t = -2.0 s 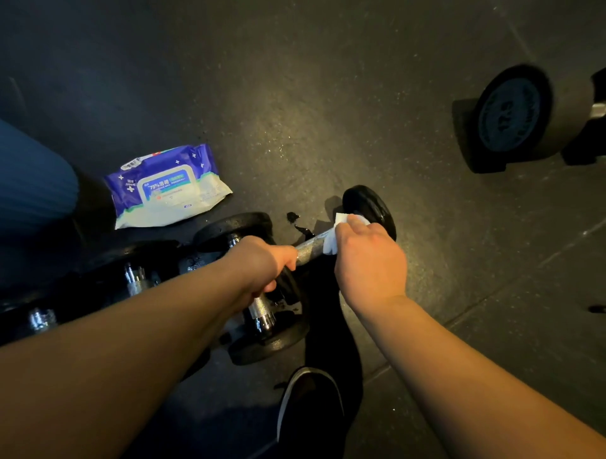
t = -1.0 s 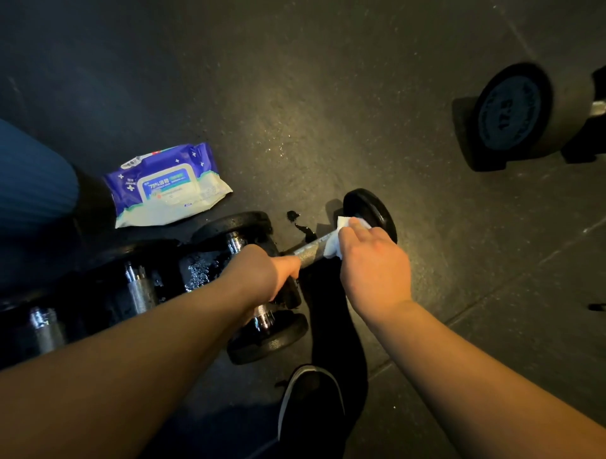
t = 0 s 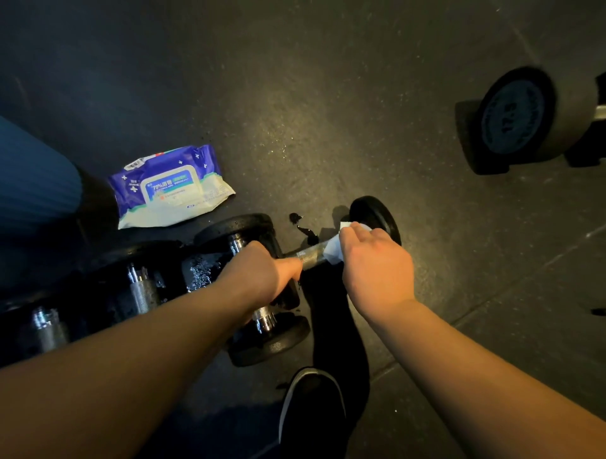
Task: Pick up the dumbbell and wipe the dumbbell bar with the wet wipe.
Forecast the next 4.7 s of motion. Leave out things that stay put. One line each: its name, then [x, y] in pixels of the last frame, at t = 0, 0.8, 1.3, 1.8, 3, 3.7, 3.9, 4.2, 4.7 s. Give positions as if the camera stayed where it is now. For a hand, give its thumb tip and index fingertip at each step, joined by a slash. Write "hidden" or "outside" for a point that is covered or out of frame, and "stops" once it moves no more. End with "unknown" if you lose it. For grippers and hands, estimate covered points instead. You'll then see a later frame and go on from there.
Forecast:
white wet wipe: [338, 242] [345, 239] [342, 245] [341, 247] [342, 245] [343, 247] [340, 260] [346, 254] [323, 241]
left hand: [299, 269]/[277, 268] [300, 257]/[284, 255] [296, 263]/[282, 258] [293, 262]/[278, 258] [303, 279]/[276, 259] [296, 267]/[265, 262] [294, 273]/[264, 268] [299, 276]/[276, 272] [306, 286]/[278, 257]
right hand: [359, 256]/[351, 247] [346, 263]/[349, 237] [348, 237]/[348, 240] [349, 238]/[343, 238] [351, 234]/[353, 243] [352, 236]/[352, 245] [355, 253]/[358, 254] [353, 255]/[351, 238] [329, 250]/[328, 250]

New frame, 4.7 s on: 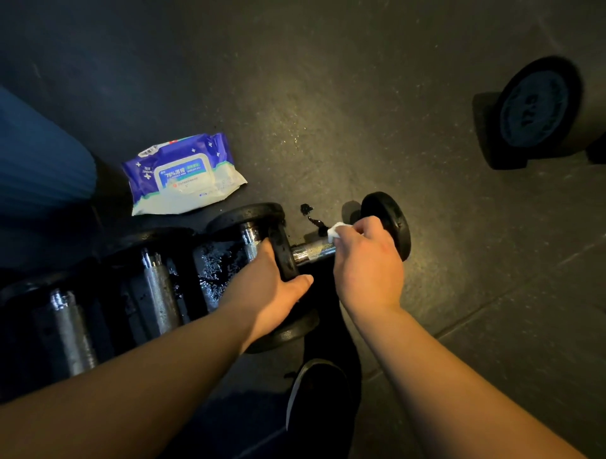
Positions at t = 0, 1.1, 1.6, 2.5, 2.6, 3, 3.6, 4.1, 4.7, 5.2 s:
white wet wipe: [335, 232] [323, 237] [321, 246] [354, 246] [354, 242] [346, 239] [347, 226] [345, 235] [323, 242] [313, 243]
left hand: [318, 275]/[289, 247] [311, 277]/[281, 244] [312, 276]/[286, 247] [307, 251]/[289, 248] [306, 254]/[287, 250] [299, 251]/[290, 260] [311, 270]/[279, 250] [310, 266]/[296, 265] [316, 274]/[291, 252] [313, 270]/[286, 249]
right hand: [341, 241]/[340, 241] [331, 260]/[331, 254] [329, 258]/[324, 248] [366, 251]/[365, 235] [361, 247]/[362, 228] [346, 253]/[348, 231] [348, 242]/[350, 223] [351, 243]/[352, 225] [327, 262]/[322, 245] [319, 261]/[314, 245]

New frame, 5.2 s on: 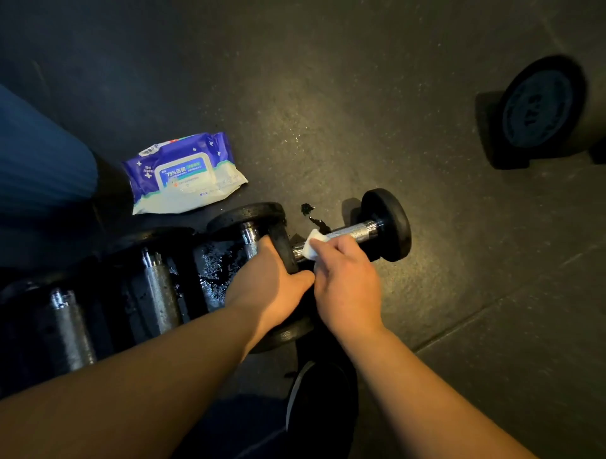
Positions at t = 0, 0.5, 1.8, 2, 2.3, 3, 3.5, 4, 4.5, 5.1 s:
white wet wipe: [313, 243] [349, 233] [315, 246] [365, 224] [351, 231] [338, 232] [339, 231] [359, 224] [338, 239] [354, 230]
left hand: [313, 270]/[286, 249] [302, 261]/[288, 266] [317, 271]/[290, 253] [316, 257]/[293, 262] [301, 264]/[288, 270] [314, 272]/[279, 241] [311, 271]/[277, 240] [309, 259]/[283, 255] [305, 254]/[291, 261] [309, 275]/[282, 255]
right hand: [320, 261]/[315, 245] [356, 252]/[354, 232] [325, 259]/[319, 239] [375, 245]/[371, 221] [349, 255]/[349, 233] [338, 255]/[338, 233] [338, 256]/[337, 235] [363, 245]/[364, 223] [345, 254]/[342, 231] [361, 246]/[358, 225]

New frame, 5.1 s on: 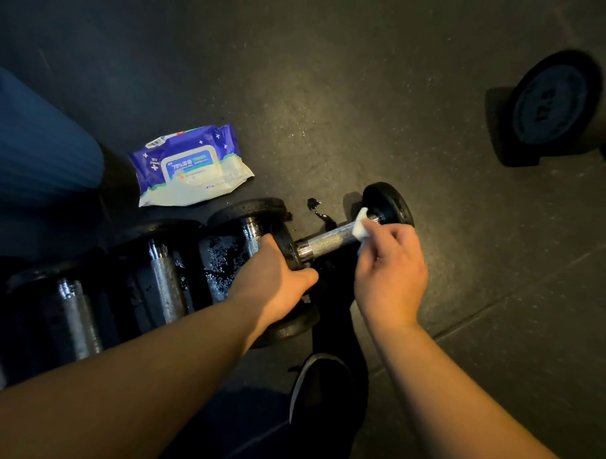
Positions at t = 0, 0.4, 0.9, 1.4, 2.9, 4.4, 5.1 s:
small black dumbbell with chrome bar: [338, 237] [337, 235] [336, 238] [337, 238] [365, 239] [361, 229] [361, 227]
white wet wipe: [362, 225] [342, 238] [295, 234] [302, 250] [328, 247] [327, 245] [332, 231]
left hand: [315, 270]/[288, 249] [312, 269]/[288, 248] [322, 283]/[299, 243] [316, 285]/[299, 243] [336, 263]/[318, 245] [304, 241]/[287, 243] [335, 250]/[308, 235]
right hand: [368, 242]/[365, 221] [349, 250]/[344, 228] [303, 236]/[294, 239] [310, 260]/[299, 253] [334, 251]/[323, 244] [331, 252]/[318, 240] [335, 239]/[327, 230]

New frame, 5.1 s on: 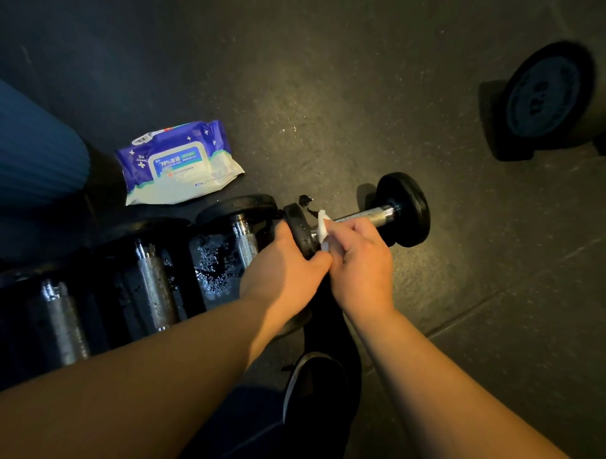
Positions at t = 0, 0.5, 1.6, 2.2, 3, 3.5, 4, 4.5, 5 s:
small black dumbbell with chrome bar: [352, 223] [351, 218] [355, 223] [355, 235] [354, 226] [351, 229] [352, 226] [346, 218] [346, 217]
white wet wipe: [323, 228] [317, 227] [318, 232] [317, 243] [313, 232] [318, 240] [310, 232] stops
left hand: [326, 247]/[299, 232] [329, 249]/[303, 230] [326, 259]/[290, 216] [323, 262]/[314, 272] [325, 263]/[295, 231] [320, 260]/[304, 267] [333, 271]/[296, 226] [318, 250]/[302, 261] [327, 250]/[306, 241]
right hand: [327, 236]/[319, 226] [321, 242]/[308, 234] [324, 248]/[311, 243] [320, 256]/[309, 247] [320, 240]/[310, 242] [330, 263]/[318, 258] [316, 233]/[307, 235] [328, 258]/[317, 255] [321, 244]/[304, 232]

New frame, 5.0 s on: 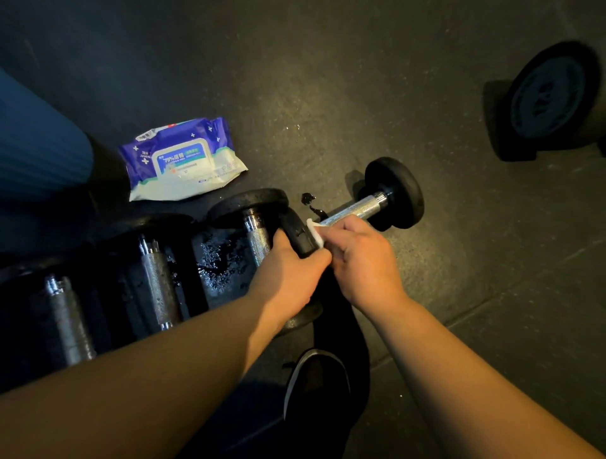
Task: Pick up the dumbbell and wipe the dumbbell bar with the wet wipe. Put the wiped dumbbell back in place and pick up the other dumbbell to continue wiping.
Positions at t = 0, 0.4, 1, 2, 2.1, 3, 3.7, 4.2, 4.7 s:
small black dumbbell with chrome bar: [349, 215] [352, 213] [350, 226] [350, 226] [354, 228] [384, 238] stops
white wet wipe: [315, 233] [314, 232] [327, 268] [376, 233] [395, 235] [412, 223] [387, 230] [347, 238] [385, 245]
left hand: [329, 248]/[309, 238] [330, 255]/[292, 228] [321, 255]/[309, 259] [317, 235]/[301, 248] [322, 242]/[317, 264] [394, 286]/[415, 305] [354, 285]/[339, 274] [263, 263]/[249, 256] [280, 244]/[265, 253]
right hand: [323, 241]/[307, 230] [324, 237]/[307, 235] [332, 264]/[322, 259] [386, 239]/[378, 219] [404, 237]/[399, 216] [423, 223]/[421, 201] [395, 231]/[390, 210] [358, 234]/[353, 213] [395, 242]/[393, 225]

